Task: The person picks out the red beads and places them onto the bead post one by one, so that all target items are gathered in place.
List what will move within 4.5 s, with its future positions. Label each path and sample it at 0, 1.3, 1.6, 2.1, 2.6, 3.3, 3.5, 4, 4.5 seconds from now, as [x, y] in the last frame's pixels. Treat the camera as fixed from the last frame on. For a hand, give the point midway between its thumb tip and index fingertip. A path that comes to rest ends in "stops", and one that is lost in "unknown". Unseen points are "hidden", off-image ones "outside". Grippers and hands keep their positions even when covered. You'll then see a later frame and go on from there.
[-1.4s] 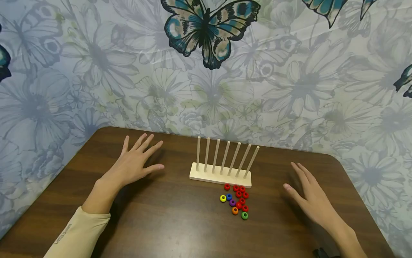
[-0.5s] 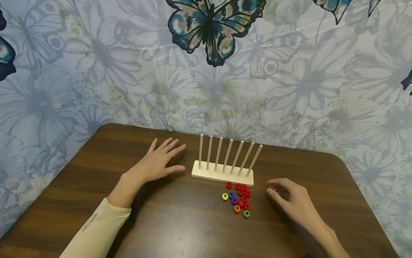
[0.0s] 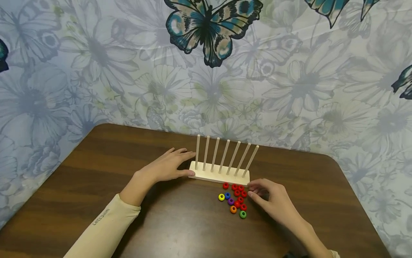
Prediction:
red bead: [244, 194] [244, 190] [235, 177] [219, 150] [213, 135] [212, 135] [207, 166] stops
right hand: [243, 191] [236, 190] [227, 178] [211, 152] [205, 135] [204, 135] [205, 136] [210, 136] [215, 143]

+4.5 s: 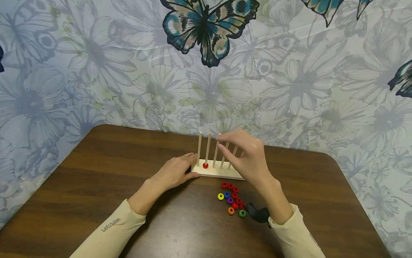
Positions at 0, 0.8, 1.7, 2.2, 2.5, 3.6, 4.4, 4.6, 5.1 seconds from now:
red bead: [224, 186] [224, 186] [224, 185] [223, 186] [223, 186] [228, 159] [214, 127] [213, 128] [210, 133]
right hand: [213, 143] [230, 161] [218, 185] [217, 187] [217, 186] [221, 160] [208, 127] [206, 128] [203, 133]

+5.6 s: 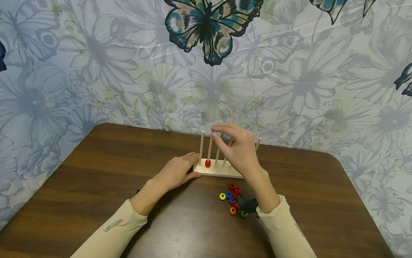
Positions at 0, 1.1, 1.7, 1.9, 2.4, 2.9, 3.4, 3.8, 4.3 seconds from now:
red bead: [232, 186] [232, 186] [232, 186] [232, 186] [232, 186] [232, 185] [232, 178] [232, 171] [228, 157]
right hand: [206, 132] [226, 153] [233, 169] [231, 173] [224, 183] [225, 186] [224, 180] [225, 172] [221, 158]

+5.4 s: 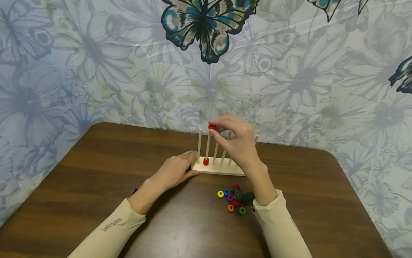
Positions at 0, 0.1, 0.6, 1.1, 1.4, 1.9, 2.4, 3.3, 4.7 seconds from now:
red bead: [211, 127] [211, 128] [210, 133] [207, 158] stops
right hand: [204, 127] [204, 127] [202, 133] [202, 134] [202, 134] [202, 135] [203, 135] [232, 127] [243, 172]

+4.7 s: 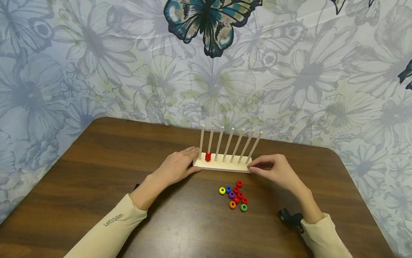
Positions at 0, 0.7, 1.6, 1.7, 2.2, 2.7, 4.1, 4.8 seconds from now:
red bead: [239, 184] [239, 182] [241, 167] [240, 166] [241, 152] [240, 138] [212, 128] [209, 152]
right hand: [244, 169] [232, 185] [233, 169] [233, 167] [234, 154] [233, 138] [206, 126] [208, 127]

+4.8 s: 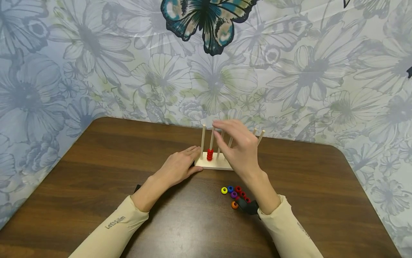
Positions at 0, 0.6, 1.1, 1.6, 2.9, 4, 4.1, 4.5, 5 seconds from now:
red bead: [238, 189] [238, 189] [238, 189] hidden [236, 182] [240, 160] [241, 158] [252, 136] [231, 110]
right hand: [209, 128] [224, 144] [225, 163] [228, 183] [228, 183] [232, 163] [233, 159] [245, 137] [223, 113]

